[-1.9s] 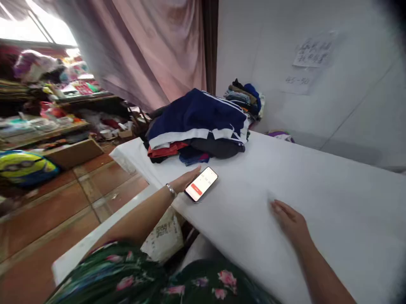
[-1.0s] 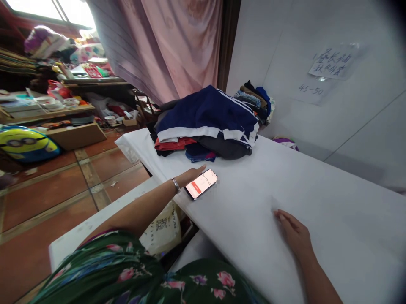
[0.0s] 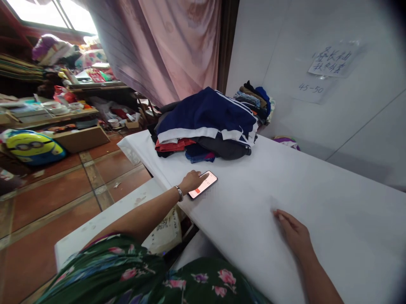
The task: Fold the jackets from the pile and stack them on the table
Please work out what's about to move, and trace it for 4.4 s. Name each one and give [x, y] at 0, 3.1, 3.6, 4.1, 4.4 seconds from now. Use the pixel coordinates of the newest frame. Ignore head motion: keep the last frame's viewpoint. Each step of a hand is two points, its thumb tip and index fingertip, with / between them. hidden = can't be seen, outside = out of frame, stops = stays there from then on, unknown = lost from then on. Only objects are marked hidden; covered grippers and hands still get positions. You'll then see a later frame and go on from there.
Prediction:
navy jacket with white stripes: [207, 117] outside [300, 183] [265, 220] [272, 225]

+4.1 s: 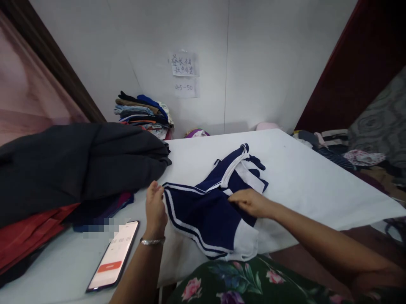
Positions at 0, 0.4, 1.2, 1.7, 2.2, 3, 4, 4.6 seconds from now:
navy jacket with white stripes: [216, 207] [223, 205] [231, 122] [231, 128] [232, 134] [227, 190] [226, 187] [222, 189]
left hand: [162, 186]/[160, 178] [198, 195]/[201, 185] unknown
right hand: [235, 203]/[227, 205] [254, 154]/[251, 143] [333, 29]/[326, 19] unknown

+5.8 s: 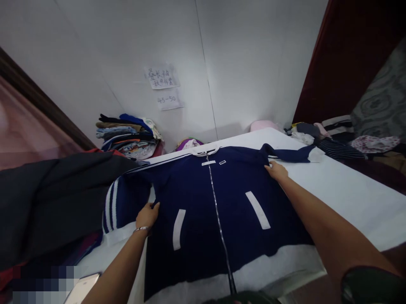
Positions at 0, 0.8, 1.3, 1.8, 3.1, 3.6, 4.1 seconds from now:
navy jacket with white stripes: [217, 213] [218, 216] [218, 220] [218, 210] [213, 199] stops
left hand: [158, 202]/[154, 205] [144, 262]/[143, 252] [157, 202]/[149, 204] [152, 191]/[151, 193] [169, 185]/[158, 184] stops
right hand: [266, 166]/[270, 164] [303, 229]/[297, 211] [262, 205]/[258, 194] [257, 172]/[260, 166] [265, 147]/[266, 146] [291, 146]/[281, 152] [282, 133]/[286, 133]

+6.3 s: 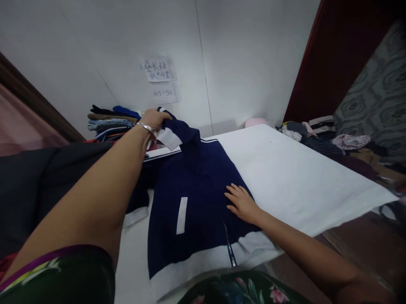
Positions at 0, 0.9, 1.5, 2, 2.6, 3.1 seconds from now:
left hand: [172, 117]/[170, 119] [219, 197]/[217, 193] [227, 212]/[226, 204] [230, 229]/[234, 223] [144, 192]/[139, 187] [122, 199]/[117, 200]
right hand: [228, 208]/[222, 197] [246, 204]/[247, 185] [258, 213]/[253, 197] [253, 208]/[255, 193] [261, 211]/[260, 198] [244, 223]/[240, 211]

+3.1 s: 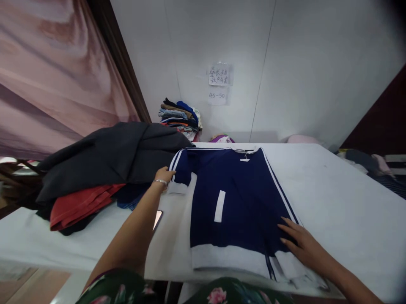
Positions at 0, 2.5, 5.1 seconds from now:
navy jacket with white stripes: [236, 204] [260, 202] [259, 199]
left hand: [177, 172]/[174, 171] [264, 217]/[261, 205] unknown
right hand: [281, 237]/[276, 224] [307, 100]/[295, 119] [250, 201]/[247, 205]

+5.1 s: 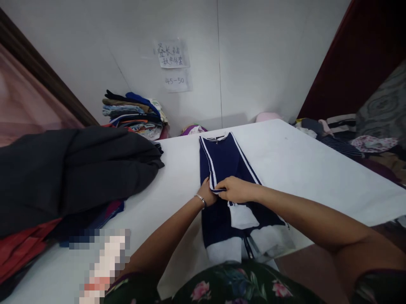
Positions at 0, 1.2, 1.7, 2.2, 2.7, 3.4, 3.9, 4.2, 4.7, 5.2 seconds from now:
navy jacket with white stripes: [230, 190] [231, 193] [232, 192] [235, 194] [200, 205] [199, 202] [218, 195] [219, 200] [219, 191] [218, 189]
right hand: [220, 195]/[219, 199] [243, 203]/[238, 190] [250, 204]/[247, 195] [256, 194]/[255, 192] [215, 227]/[213, 223] [231, 146]/[230, 149] [286, 177]/[288, 175] [329, 190]/[333, 184] [281, 181]/[276, 174] [289, 183]/[284, 177]

